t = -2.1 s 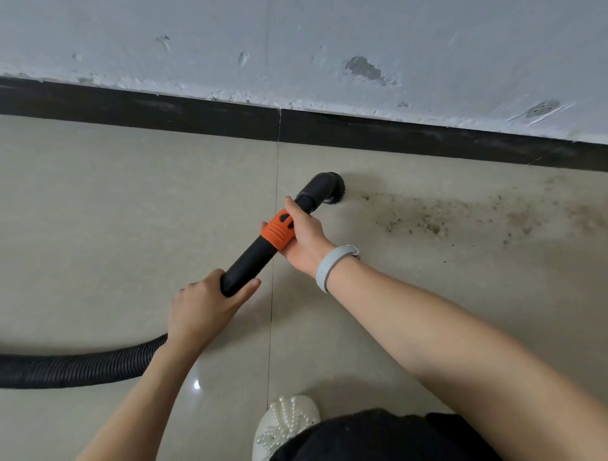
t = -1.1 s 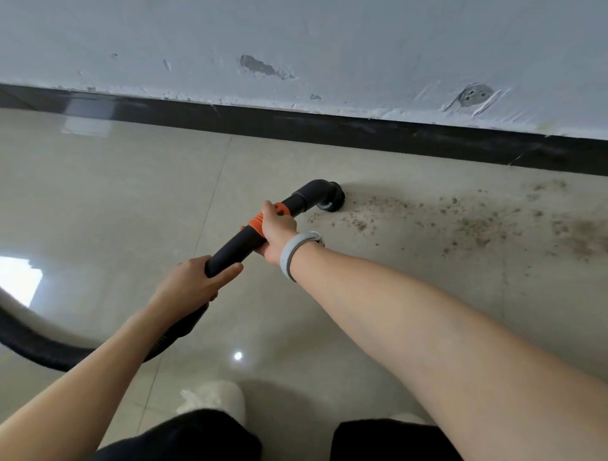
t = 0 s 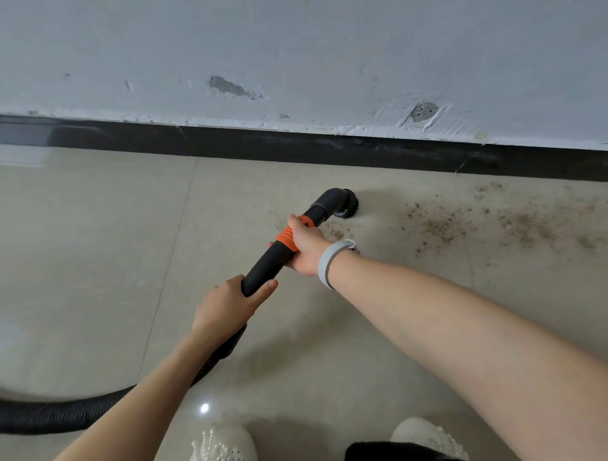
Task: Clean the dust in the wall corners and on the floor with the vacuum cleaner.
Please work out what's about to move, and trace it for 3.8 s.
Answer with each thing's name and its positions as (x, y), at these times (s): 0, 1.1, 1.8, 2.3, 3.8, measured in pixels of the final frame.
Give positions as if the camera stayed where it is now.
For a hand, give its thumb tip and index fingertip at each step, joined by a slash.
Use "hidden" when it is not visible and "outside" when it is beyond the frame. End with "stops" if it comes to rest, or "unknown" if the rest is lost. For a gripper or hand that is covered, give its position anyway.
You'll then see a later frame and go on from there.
black vacuum hose with orange collar and brush nozzle: (289, 239) (213, 261) (221, 262) (245, 321) (279, 279)
left hand: (271, 277)/(251, 295) (199, 307)/(181, 326) (203, 309)/(185, 327) (214, 369)/(186, 382) (255, 324)/(228, 331)
right hand: (283, 219)/(288, 231) (211, 238)/(217, 252) (223, 241)/(231, 253) (252, 295)/(256, 303) (286, 256)/(280, 270)

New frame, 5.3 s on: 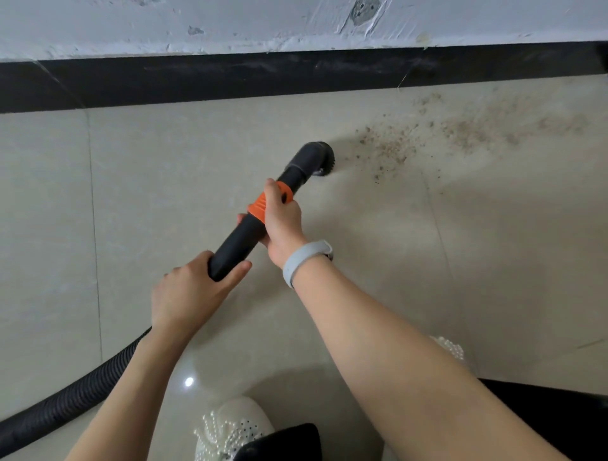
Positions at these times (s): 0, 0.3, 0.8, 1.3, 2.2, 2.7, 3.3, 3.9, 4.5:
black vacuum hose with orange collar and brush nozzle: (260, 208) (264, 297) (317, 245) (263, 166) (251, 184) (310, 192) (403, 144) (362, 135) (356, 175)
left hand: (244, 260)/(216, 276) (241, 351)/(207, 356) (287, 292)/(253, 289) (251, 217)/(223, 234) (253, 234)/(236, 258) (305, 243)/(292, 262) (401, 192)/(376, 206) (361, 184)/(341, 200) (359, 217)/(339, 241)
right hand: (263, 184)/(258, 201) (274, 266)/(270, 281) (330, 222)/(318, 237) (271, 143)/(263, 165) (259, 152)/(255, 172) (322, 161)/(318, 181) (404, 118)/(396, 139) (358, 108)/(351, 131) (354, 145)/(346, 167)

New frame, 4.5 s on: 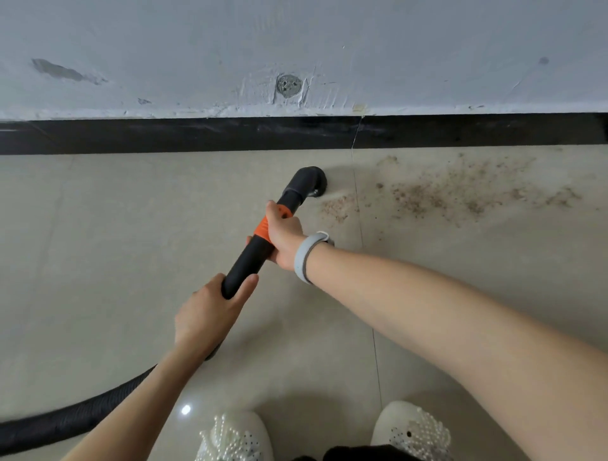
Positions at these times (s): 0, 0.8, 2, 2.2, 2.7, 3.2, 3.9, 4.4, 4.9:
black vacuum hose with orange collar and brush nozzle: (264, 231) (295, 233) (243, 288) (298, 295) (280, 296) (367, 339) (340, 329) (311, 251) (345, 207)
left hand: (250, 273)/(232, 295) (273, 274)/(252, 294) (215, 331)/(197, 352) (264, 333)/(240, 348) (250, 322)/(230, 334) (341, 349)/(302, 343) (308, 349)/(275, 344) (291, 265)/(264, 288) (335, 228)/(314, 247)
right hand: (266, 203)/(268, 221) (298, 205)/(297, 223) (247, 255)/(247, 273) (300, 268)/(301, 281) (289, 272)/(286, 282) (374, 316)/(366, 323) (349, 308)/(343, 313) (316, 230)/(316, 241) (343, 179)/(341, 199)

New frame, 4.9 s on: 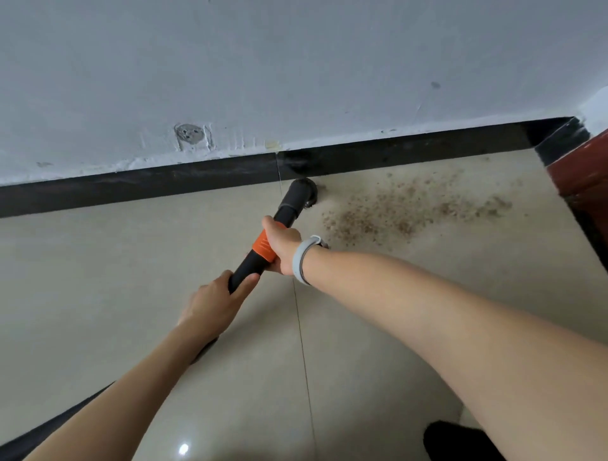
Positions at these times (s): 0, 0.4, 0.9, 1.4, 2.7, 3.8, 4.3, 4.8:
black vacuum hose with orange collar and brush nozzle: (265, 247) (306, 233) (362, 219) (433, 200) (524, 198) (277, 273) (308, 259) (343, 244)
left hand: (252, 273)/(234, 294) (296, 258)/(278, 271) (351, 239)/(329, 250) (425, 217)/(399, 226) (516, 212)/(478, 217) (269, 301)/(266, 334) (300, 283)/(293, 318) (336, 266)/(325, 297)
right hand: (259, 220)/(265, 237) (306, 212)/(301, 223) (361, 197)/(360, 208) (436, 176)/(430, 194) (524, 177)/(512, 191) (274, 241)/(273, 256) (308, 226)/(307, 242) (344, 211)/(340, 228)

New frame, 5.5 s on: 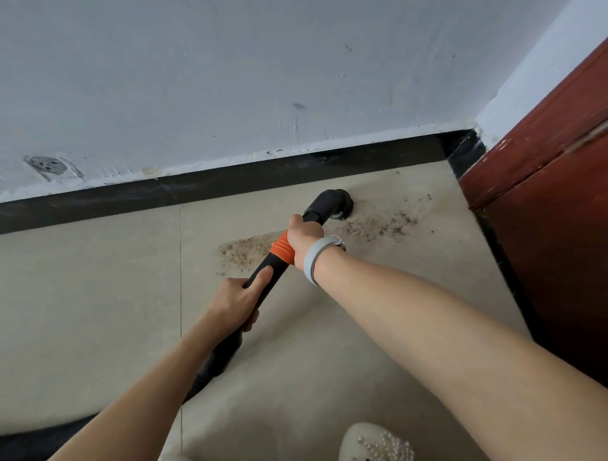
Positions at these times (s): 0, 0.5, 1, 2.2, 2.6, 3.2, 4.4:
black vacuum hose with orange collar and brush nozzle: (284, 248) (340, 231) (383, 218) (397, 239) (305, 230) (175, 282) (148, 345)
left hand: (269, 268)/(256, 302) (326, 247)/(311, 278) (370, 234)/(352, 261) (381, 253)/(354, 274) (291, 249)/(272, 274) (157, 309)/(150, 343) (124, 387)/(124, 424)
right hand: (296, 217)/(289, 236) (353, 202)/(345, 220) (393, 194)/(385, 208) (412, 216)/(404, 228) (312, 203)/(305, 217) (180, 247)/(177, 262) (150, 300)/(165, 311)

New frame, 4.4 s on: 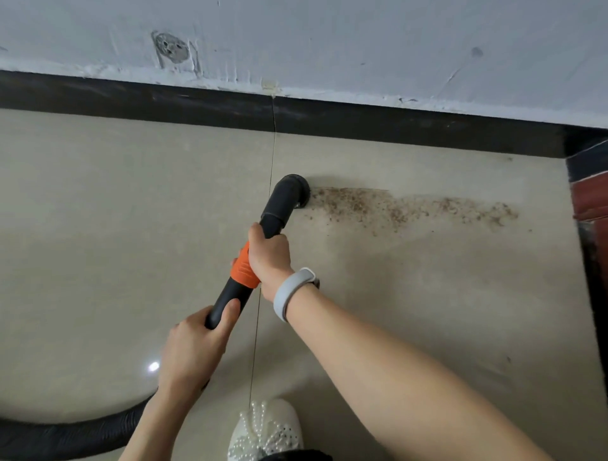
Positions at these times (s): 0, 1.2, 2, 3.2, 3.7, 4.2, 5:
black vacuum hose with orange collar and brush nozzle: (245, 269) (382, 245) (479, 242) (490, 303) (486, 270) (455, 269) (438, 254)
left hand: (231, 304)/(216, 336) (369, 267)/(346, 294) (465, 259)/(432, 277) (467, 322)/(429, 319) (468, 291)/(424, 293) (438, 293)/(397, 298) (423, 276)/(381, 286)
right hand: (252, 226)/(255, 240) (392, 211)/(382, 228) (492, 213)/(477, 226) (500, 273)/(493, 285) (488, 240)/(481, 251) (458, 240)/(454, 250) (439, 222)/(434, 235)

